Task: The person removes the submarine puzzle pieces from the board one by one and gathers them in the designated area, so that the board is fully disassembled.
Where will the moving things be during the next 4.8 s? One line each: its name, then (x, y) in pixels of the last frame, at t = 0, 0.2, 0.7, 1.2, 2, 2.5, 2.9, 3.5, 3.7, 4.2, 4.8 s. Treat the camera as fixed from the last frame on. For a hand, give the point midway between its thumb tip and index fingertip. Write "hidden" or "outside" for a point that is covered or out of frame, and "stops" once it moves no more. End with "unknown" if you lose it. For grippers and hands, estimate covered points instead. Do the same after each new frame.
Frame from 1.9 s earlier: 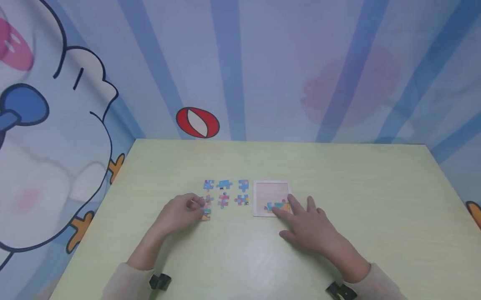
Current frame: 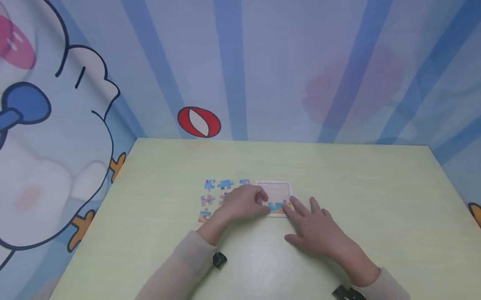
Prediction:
teal puzzle piece with orange edge: (275, 208) (275, 208) (276, 208) (276, 208) (259, 209) (230, 213) (224, 215) stops
left hand: (265, 201) (266, 203) (267, 204) (267, 202) (253, 201) (226, 204) (219, 206) (220, 206) (225, 205) (252, 202) (278, 200)

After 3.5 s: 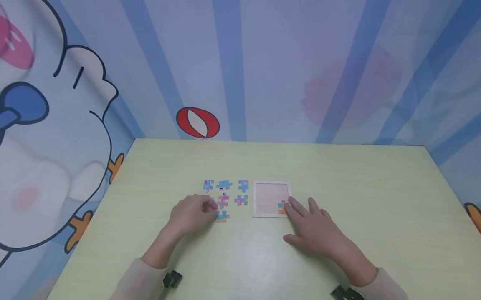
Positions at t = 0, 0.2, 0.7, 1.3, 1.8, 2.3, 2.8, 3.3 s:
orange and blue corner puzzle piece: (283, 208) (283, 208) (283, 208) (283, 208) (285, 209) (285, 208) (275, 206) (248, 211)
left hand: (219, 206) (224, 205) (251, 202) (277, 200) (279, 202) (280, 202) (271, 196) (247, 200)

